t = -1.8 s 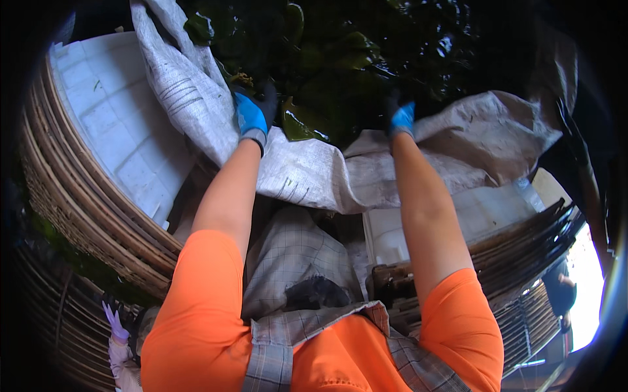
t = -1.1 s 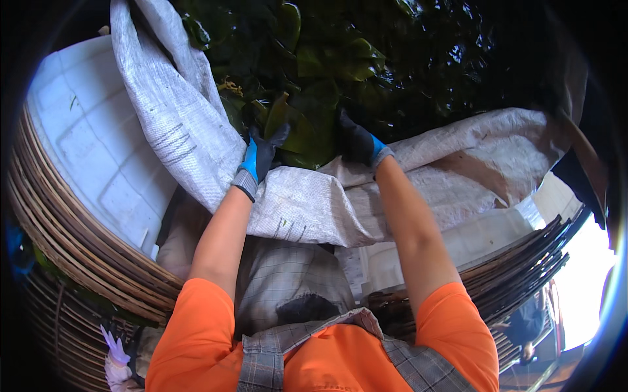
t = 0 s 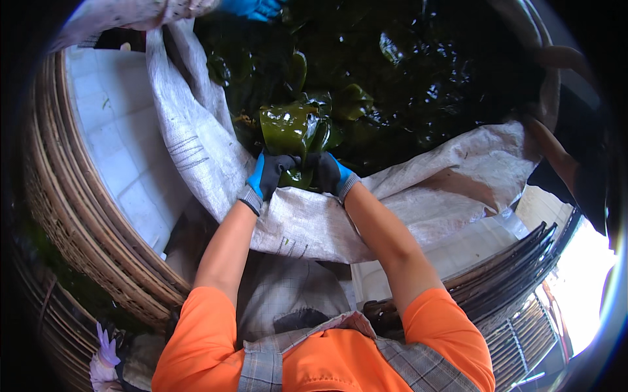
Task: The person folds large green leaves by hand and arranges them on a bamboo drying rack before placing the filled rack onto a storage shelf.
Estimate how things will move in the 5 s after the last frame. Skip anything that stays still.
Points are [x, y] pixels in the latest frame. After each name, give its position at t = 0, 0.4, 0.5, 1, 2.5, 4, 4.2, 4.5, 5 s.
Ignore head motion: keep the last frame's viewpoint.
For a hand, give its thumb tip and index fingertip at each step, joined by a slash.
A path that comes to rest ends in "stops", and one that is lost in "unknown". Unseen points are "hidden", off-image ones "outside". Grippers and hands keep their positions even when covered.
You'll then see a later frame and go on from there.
bunch of wet green leaves: [294, 135] [365, 86] [467, 119] [456, 349] [463, 333] stops
green leaf piece: hidden hidden hidden hidden hidden outside outside outside [402, 386]
left hand: [295, 159]/[296, 152] [355, 154]/[371, 151] [421, 221]/[444, 216] [448, 365]/[469, 359] [381, 384]/[376, 381] outside outside outside [407, 379]/[404, 375]
right hand: [303, 161]/[294, 157] [381, 151]/[361, 143] [455, 251]/[449, 232] outside/[439, 381] [371, 380]/[376, 380] outside outside outside [401, 385]/[405, 381]

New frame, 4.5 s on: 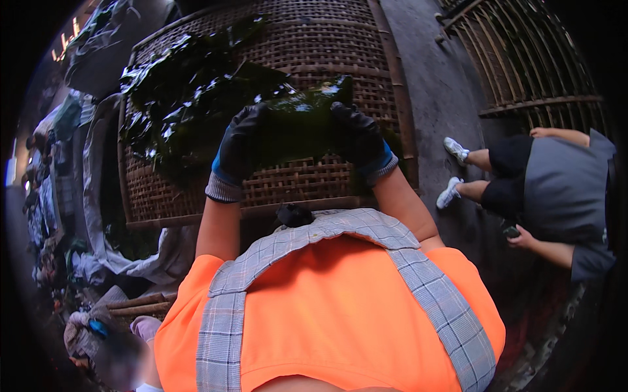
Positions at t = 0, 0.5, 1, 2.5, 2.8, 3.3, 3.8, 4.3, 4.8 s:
green leaf piece: [299, 122] [374, 97] [372, 111] stops
small olive-green leaf piece: hidden hidden hidden [292, 133] [322, 134] [318, 168] [320, 176] stops
dark green leaf piece: hidden [262, 85] [262, 85] [262, 85] [262, 85] [262, 85] [262, 85] [255, 86] [183, 96]
left hand: [249, 122]/[262, 105] [352, 95]/[355, 100] [270, 133]/[260, 126] [272, 137]/[270, 135] [269, 145]/[264, 135] [297, 163]/[300, 163] [200, 147]/[189, 143] [187, 154]/[177, 147] [166, 136]/[155, 124]
right hand: [347, 107]/[327, 100] [395, 96]/[391, 88] [330, 96]/[328, 83] [314, 150]/[306, 142] [344, 146]/[340, 133] [338, 171]/[341, 167] [331, 150]/[338, 148] [264, 82]/[284, 64] [220, 78]/[214, 69]

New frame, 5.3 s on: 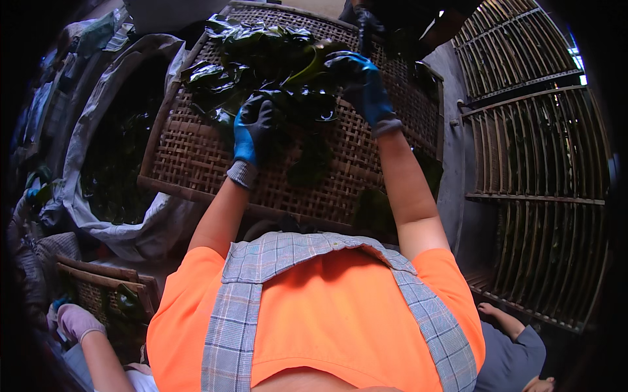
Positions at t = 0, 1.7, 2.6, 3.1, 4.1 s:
dark green leaf piece: [314, 71] [437, 145] [444, 116] stops
green leaf piece: hidden hidden [304, 106] [334, 82] [419, 148]
left hand: [264, 105]/[265, 98] [399, 115]/[389, 120] [285, 152]/[288, 146] [325, 131]/[298, 97] [409, 150]/[415, 134]
right hand: [337, 71]/[333, 60] [432, 146]/[430, 142] [310, 96]/[312, 99] [362, 60]/[356, 60] [392, 159]/[390, 147]

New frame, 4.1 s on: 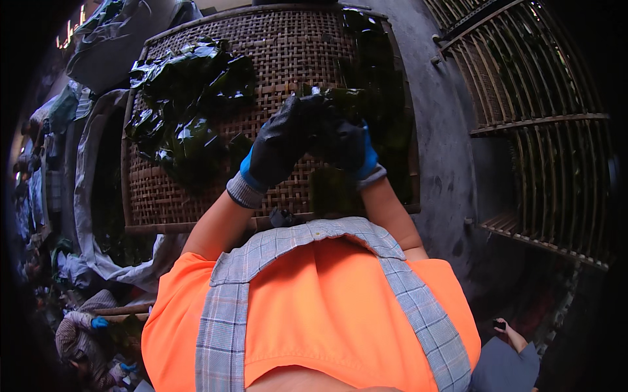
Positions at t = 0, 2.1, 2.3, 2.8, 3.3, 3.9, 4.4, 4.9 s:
green leaf piece: [339, 110] [306, 122] stops
green leaf piece: hidden [221, 174] [229, 177] [303, 175] [277, 190] [277, 194] [244, 204] [244, 204]
large green leaf piece: hidden hidden hidden hidden hidden hidden [181, 149] [154, 156]
left hand: [308, 123]/[311, 100] [221, 162]/[228, 146] [227, 160]/[234, 147] [247, 156]/[242, 143] [263, 186]/[258, 183] [264, 194]/[241, 180] [185, 153]/[175, 152] [156, 167]/[155, 163]
right hand: [320, 132]/[315, 119] [253, 145]/[244, 140] [271, 156]/[269, 134] [309, 145]/[304, 141] [293, 184]/[295, 181] [294, 184]/[307, 181] [200, 150]/[211, 143] [153, 164]/[162, 153]

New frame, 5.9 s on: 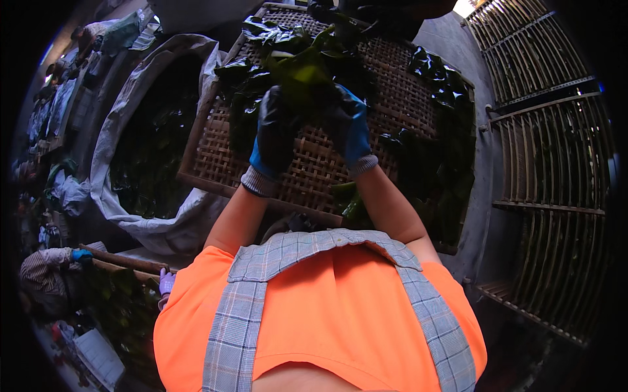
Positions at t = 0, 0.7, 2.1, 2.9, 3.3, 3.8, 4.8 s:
large green leaf piece: [304, 78] [304, 131] [369, 155] [358, 156] stops
broad green leaf piece: hidden hidden hidden [297, 99] [331, 93] [324, 140] [358, 157]
left hand: [302, 109]/[288, 83] [289, 139]/[300, 133] [335, 135]/[320, 117] [295, 114]/[289, 110] [313, 111]/[315, 97] [320, 128]/[328, 107] [332, 130]/[345, 132]
right hand: [339, 96]/[325, 84] [357, 148]/[354, 126] [398, 151]/[405, 155] [348, 154]/[351, 149] [367, 147]/[367, 143] [344, 137]/[339, 115] [385, 140]/[367, 131]

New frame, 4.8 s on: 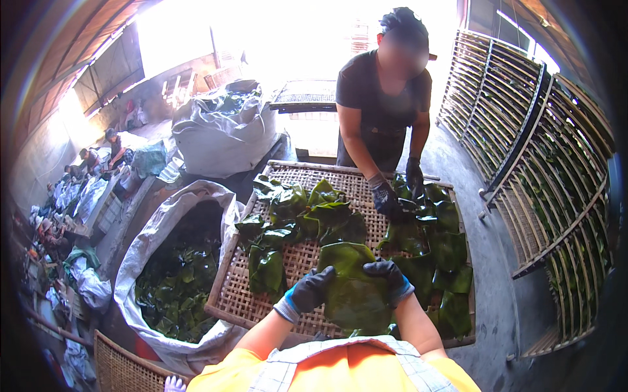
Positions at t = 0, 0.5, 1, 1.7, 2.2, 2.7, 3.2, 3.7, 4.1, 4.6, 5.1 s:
broad green leaf piece: [351, 286] [332, 265] [375, 274] [349, 282] [347, 274] [355, 283] [367, 286] [311, 302] [315, 301] [310, 303] [310, 303]
green leaf piece: [266, 269] [266, 269] [266, 269] [266, 269] [266, 269] [266, 269] [266, 269] [266, 269] [266, 269] [267, 256] [250, 261]
left hand: [328, 269]/[340, 269] [324, 275]/[330, 267] [316, 280]/[318, 277] [328, 271]/[336, 269] [327, 275]/[333, 267] [316, 280]/[327, 276] [335, 285]/[332, 275] [296, 305]/[288, 292] [302, 311]/[292, 301] [285, 274]/[264, 259] [234, 268]/[237, 261]
right hand: [369, 268]/[355, 264] [349, 282]/[345, 271] [396, 256]/[389, 255] [373, 272]/[369, 269] [376, 274]/[374, 252] [381, 273]/[370, 265] [383, 274]/[376, 270] [326, 297]/[326, 288] [335, 304]/[344, 294] [330, 279]/[342, 270] [316, 268]/[312, 259]

